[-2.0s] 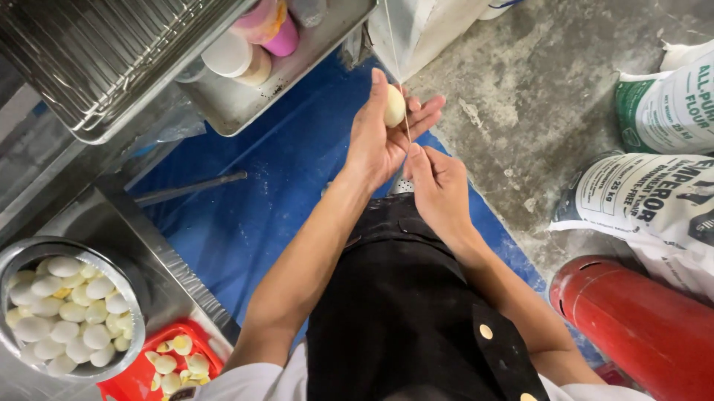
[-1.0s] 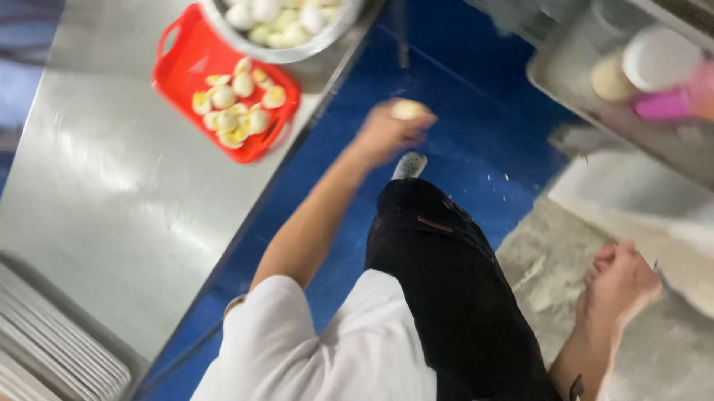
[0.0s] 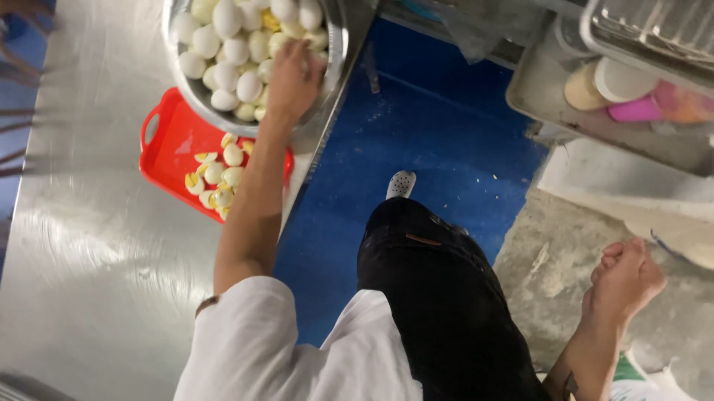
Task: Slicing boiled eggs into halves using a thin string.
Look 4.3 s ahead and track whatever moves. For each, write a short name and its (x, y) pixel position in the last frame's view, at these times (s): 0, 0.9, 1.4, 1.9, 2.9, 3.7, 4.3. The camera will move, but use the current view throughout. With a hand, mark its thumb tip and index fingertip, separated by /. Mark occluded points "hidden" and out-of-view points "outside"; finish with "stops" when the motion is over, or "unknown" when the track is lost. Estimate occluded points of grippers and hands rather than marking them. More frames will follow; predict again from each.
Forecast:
peeled boiled egg: hidden (290, 63) (632, 268) (687, 292) (616, 259) hidden hidden
left hand: (315, 61)/(306, 39) (301, 55)/(300, 46) (656, 258)/(658, 273) outside (647, 264)/(674, 273) (185, 164)/(155, 153) (182, 40)/(174, 33)
right hand: (632, 244)/(612, 254) (626, 260)/(603, 269) (677, 332)/(635, 326) (665, 324)/(631, 327) (614, 297)/(589, 304) (572, 210)/(560, 225) (640, 274)/(617, 274)

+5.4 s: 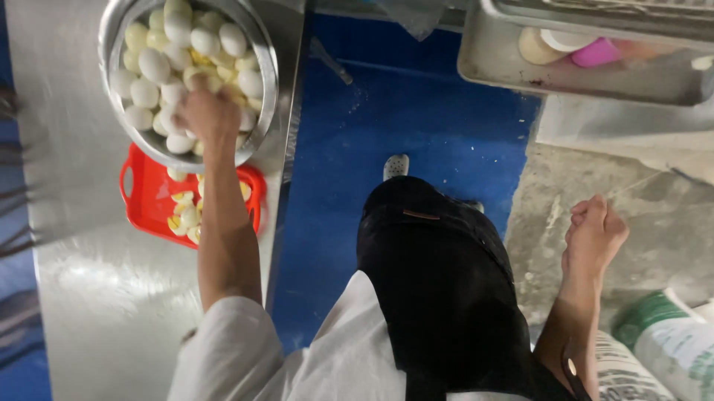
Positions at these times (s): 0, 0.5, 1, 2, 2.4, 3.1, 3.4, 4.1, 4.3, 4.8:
peeled boiled egg: (201, 81) (598, 171) (682, 233) (705, 239) (685, 228) (266, 158) hidden hidden hidden hidden
left hand: (224, 94)/(204, 79) (603, 166)/(613, 154) (697, 219)/(692, 232) outside/(709, 251) (704, 218)/outside (280, 154)/(270, 148) (195, 192)/(171, 189) (185, 58)/(171, 52) (185, 42)/(159, 34) (156, 45)/(143, 42)
right hand: (599, 198)/(576, 212) (660, 261)/(626, 262) (670, 268)/(631, 274) (640, 258)/(610, 265) (645, 250)/(619, 256) (587, 174)/(569, 194) (582, 142)/(563, 168) (597, 170)/(571, 184) (596, 171)/(571, 189) (586, 180)/(563, 194)

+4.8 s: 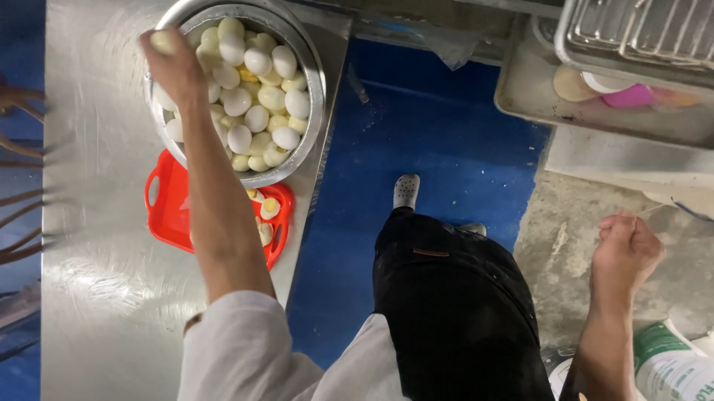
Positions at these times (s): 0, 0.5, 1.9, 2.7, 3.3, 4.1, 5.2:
thin white string: hidden hidden outside (705, 215) (664, 198) (681, 244) outside
peeled boiled egg: (163, 42) (579, 190) outside (445, 166) hidden hidden hidden
peeled boiled egg: hidden hidden hidden hidden hidden (260, 87) (710, 290)
left hand: (179, 34)/(164, 28) (584, 177)/(592, 184) outside (442, 160)/(454, 151) (251, 151)/(237, 141) (271, 86)/(254, 71) outside
right hand: (627, 218)/(600, 230) (665, 281)/(634, 276) (669, 302)/(634, 305) (619, 256)/(605, 255) (630, 196)/(612, 220) (649, 252)/(623, 262) (669, 314)/(635, 316)

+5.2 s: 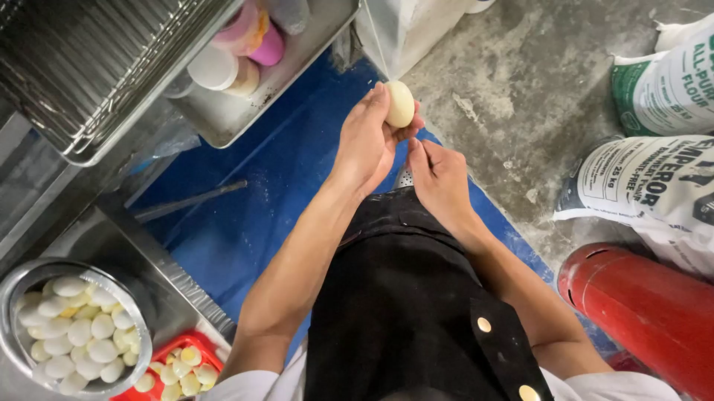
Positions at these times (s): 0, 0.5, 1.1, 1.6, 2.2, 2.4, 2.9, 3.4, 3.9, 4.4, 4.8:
thin white string: (378, 50) (373, 54) (333, 87) (305, 110) (299, 114) (300, 112) (304, 109) (306, 108) (346, 89) (389, 69) (385, 66)
peeled boiled egg: (398, 104) (385, 116) (314, 165) (173, 365) hidden hidden hidden hidden hidden hidden hidden
peeled boiled egg: hidden hidden hidden hidden hidden hidden hidden (146, 348) (217, 212) (408, 117) (403, 122)
left hand: (378, 86)/(404, 91) (369, 84)/(395, 105) (317, 150)/(344, 132) (169, 358)/(156, 370) (145, 365)/(147, 367) (159, 365)/(148, 364) (166, 332)/(154, 339) (151, 342)/(144, 343) (219, 212)/(216, 199) (389, 102)/(407, 101) (382, 107)/(402, 105)
right hand: (414, 143)/(411, 166) (402, 151)/(399, 178) (372, 171)/(361, 177) (310, 135)/(322, 152) (300, 127)/(312, 146) (322, 122)/(330, 143) (306, 119)/(316, 144) (306, 123)/(318, 148) (375, 136)/(378, 156) (417, 154)/(411, 177) (414, 154)/(410, 173)

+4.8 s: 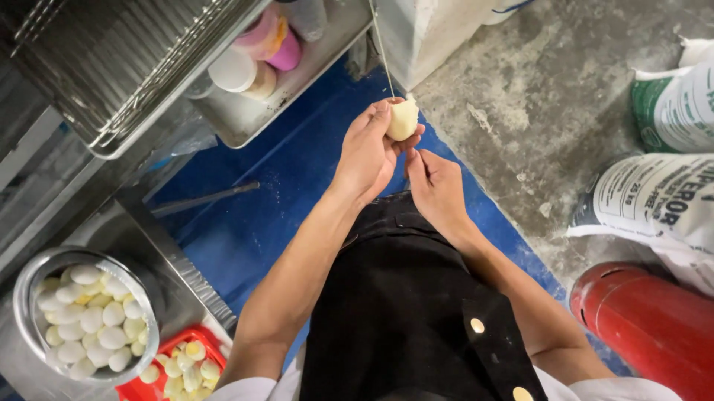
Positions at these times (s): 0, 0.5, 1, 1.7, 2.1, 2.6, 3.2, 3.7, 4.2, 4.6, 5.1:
thin white string: (385, 61) (384, 80) (384, 63) hidden hidden (329, 119) hidden hidden (396, 87) stops
peeled boiled egg: (403, 119) (382, 124) (402, 129) (280, 214) (178, 389) hidden hidden hidden hidden hidden hidden
peeled boiled egg: hidden hidden hidden hidden hidden hidden (124, 364) (284, 208) (420, 146) (406, 161) (407, 159)
left hand: (380, 103)/(402, 102) (355, 89)/(390, 113) (406, 101)/(412, 122) (268, 205)/(276, 201) (178, 384)/(167, 389) (158, 331)/(151, 334) (141, 339)/(130, 343) (296, 194)/(302, 177) (400, 130)/(422, 129) (387, 129)/(412, 137) (407, 127)/(421, 141)
right hand: (413, 152)/(409, 172) (406, 159)/(405, 183) (405, 161)/(400, 182) (387, 158)/(388, 166) (301, 136)/(317, 154) (325, 135)/(338, 159) (364, 146)/(364, 164) (413, 170)/(412, 188) (428, 181)/(425, 200) (426, 178)/(427, 197) (420, 185)/(417, 209)

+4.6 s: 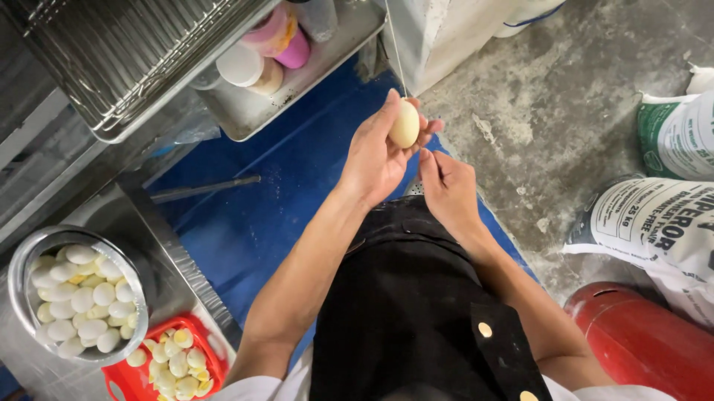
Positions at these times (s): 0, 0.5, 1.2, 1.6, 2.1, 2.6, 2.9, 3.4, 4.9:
thin white string: (398, 58) (394, 59) (348, 93) (326, 110) (328, 106) (332, 104) hidden hidden hidden
peeled boiled egg: (404, 124) (405, 123) (264, 198) (131, 389) outside outside outside hidden hidden
peeled boiled egg: hidden hidden hidden hidden hidden hidden (104, 339) (317, 169) (396, 140)
left hand: (387, 98)/(412, 107) (407, 96)/(421, 113) (289, 183)/(294, 174) (154, 366)/(137, 373) (112, 368)/(99, 372) (141, 317)/(124, 322) (113, 332)/(98, 337) (307, 157)/(324, 151) (390, 112)/(406, 123)
right hand: (424, 153)/(424, 174) (417, 159)/(413, 184) (390, 160)/(393, 169) (330, 145)/(341, 162) (323, 126)/(333, 147) (331, 129)/(336, 157) (353, 128)/(354, 146) (415, 175)/(405, 189) (424, 179)/(417, 189)

